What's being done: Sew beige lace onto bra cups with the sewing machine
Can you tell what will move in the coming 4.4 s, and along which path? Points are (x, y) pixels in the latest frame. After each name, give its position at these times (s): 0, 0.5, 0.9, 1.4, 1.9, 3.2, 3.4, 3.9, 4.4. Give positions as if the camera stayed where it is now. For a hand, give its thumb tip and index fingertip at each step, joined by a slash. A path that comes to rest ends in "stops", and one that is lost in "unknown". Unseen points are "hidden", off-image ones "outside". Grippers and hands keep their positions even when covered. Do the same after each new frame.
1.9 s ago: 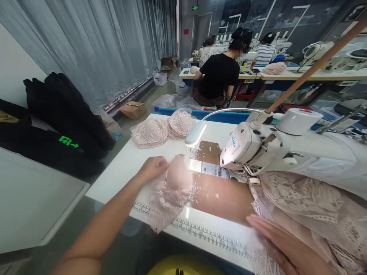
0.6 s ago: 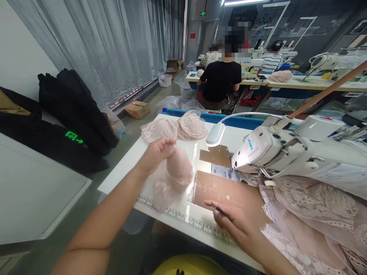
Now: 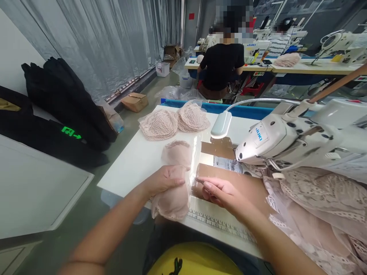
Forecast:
beige lace bra cup: (172, 202) (170, 209) (180, 223) (230, 244) (283, 216) (231, 241) (230, 238) (221, 203) (237, 217)
metal thread snips: (200, 182) (189, 176) (253, 199) (271, 204) stops
left hand: (186, 180)/(190, 170) (185, 190)/(186, 170) (197, 201)/(198, 213) (214, 190)/(218, 179) (187, 190)/(188, 166) (224, 217)/(216, 227) (228, 219)/(214, 227) (231, 222)/(229, 198) (199, 245)/(195, 256)
right hand: (204, 181)/(196, 183) (193, 177)/(193, 182) (263, 203)/(255, 193) (248, 258)/(229, 245) (237, 219)/(232, 213) (239, 222)/(227, 201) (249, 223)/(242, 243) (239, 208)/(246, 229) (256, 210)/(257, 218)

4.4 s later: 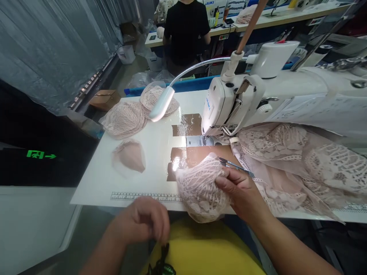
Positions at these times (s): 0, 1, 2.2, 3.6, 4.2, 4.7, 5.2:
beige lace bra cup: (203, 189) (187, 205) (163, 159) (190, 150) (197, 160) (194, 150) (190, 144)
left hand: (160, 232)/(161, 242) (186, 189)/(186, 192) (155, 146)/(153, 151) (212, 161)/(206, 165) (206, 153)/(208, 151) (202, 149)/(208, 145) (199, 147)/(204, 139)
right hand: (212, 180)/(217, 186) (192, 188)/(194, 191) (236, 161)/(229, 153) (220, 155)/(209, 158) (216, 154)/(205, 151) (218, 154)/(205, 149) (217, 153)/(205, 147)

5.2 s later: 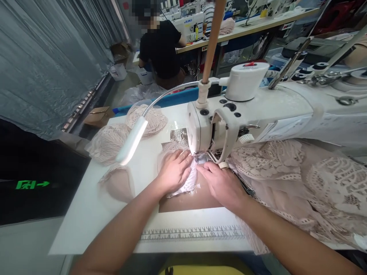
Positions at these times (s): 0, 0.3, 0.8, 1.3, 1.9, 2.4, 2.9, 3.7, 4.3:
beige lace bra cup: (178, 170) (165, 172) (113, 216) stops
beige lace bra cup: (117, 185) (117, 185) (117, 185) (117, 185) (102, 208) (214, 234) (224, 251) outside (236, 263)
left hand: (190, 169)/(194, 157) (177, 166)/(177, 154) unknown
right hand: (210, 174)/(197, 167) (207, 174)/(197, 168) outside outside/(157, 242) (208, 257)/(195, 233) outside/(200, 251) unknown

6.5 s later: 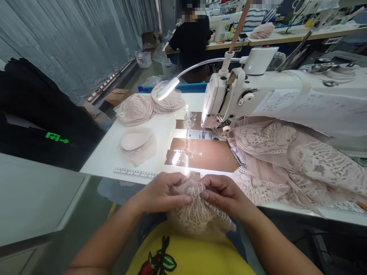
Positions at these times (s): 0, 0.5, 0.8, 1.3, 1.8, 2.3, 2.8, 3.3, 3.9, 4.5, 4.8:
beige lace bra cup: (196, 210) (193, 195) (192, 198) (192, 193) (193, 188) (197, 178) (178, 152) (184, 138) (186, 143) (188, 140) (188, 137)
left hand: (190, 199)/(188, 193) (191, 199)/(191, 185) (192, 191)/(186, 194) (193, 184)/(191, 182) (193, 169)/(195, 176) (197, 165)/(196, 171) (165, 133)/(163, 137) unknown
right hand: (201, 193)/(199, 197) (202, 187)/(200, 192) (198, 180)/(202, 189) (196, 179)/(201, 187) (196, 172)/(199, 178) (198, 161)/(202, 168) (212, 147)/(212, 153) (214, 144)/(207, 146) (212, 147)/(203, 144) (214, 147)/(203, 141) (215, 147)/(203, 141)

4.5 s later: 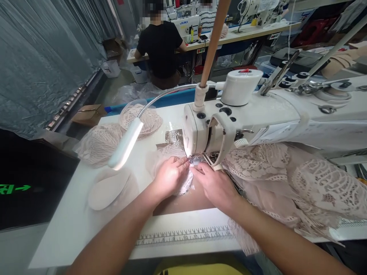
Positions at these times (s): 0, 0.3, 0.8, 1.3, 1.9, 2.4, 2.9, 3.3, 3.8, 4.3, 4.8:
beige lace bra cup: (175, 173) (174, 169) (171, 180) (186, 213) (187, 205) (180, 197) (174, 190) stops
left hand: (187, 171)/(192, 164) (183, 168)/(188, 159) (174, 186)/(185, 178) (191, 192)/(194, 181) (192, 182)/(195, 169) (182, 180)/(193, 168) (189, 186)/(187, 188) (184, 186)/(187, 187) (197, 201)/(200, 194) (198, 201)/(200, 191) (190, 189)/(197, 180)
right hand: (205, 176)/(192, 168) (207, 177)/(191, 170) (204, 176)/(192, 171) (204, 180)/(192, 173) (209, 178)/(199, 176) (203, 176)/(196, 176) (207, 176)/(198, 173) (211, 198)/(198, 196) (213, 204)/(199, 202) (218, 201)/(201, 195) (215, 195)/(203, 193)

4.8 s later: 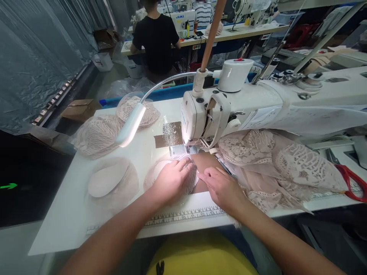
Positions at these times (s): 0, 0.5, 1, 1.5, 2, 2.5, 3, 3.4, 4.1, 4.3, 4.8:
beige lace bra cup: (173, 177) (174, 176) (169, 165) (164, 159) (163, 152) (164, 154) (176, 177) (176, 178) (173, 167) (173, 164) (171, 163)
left hand: (188, 175)/(194, 167) (182, 175)/(191, 167) (178, 162)/(188, 154) (181, 164)/(189, 159) (177, 157)/(188, 151) (178, 157)/(181, 150) (187, 166)/(188, 162) (187, 168)/(191, 159) (181, 164)/(187, 156) (176, 158)/(179, 151) (165, 148)/(164, 151)
right hand: (210, 179)/(199, 179) (209, 177)/(199, 178) (200, 168)/(197, 174) (197, 162)/(192, 164) (198, 160)/(188, 156) (198, 159)/(189, 156) (200, 158)/(191, 157) (198, 161)/(191, 160) (198, 164)/(189, 162) (193, 173)/(188, 174) (191, 175)/(188, 173)

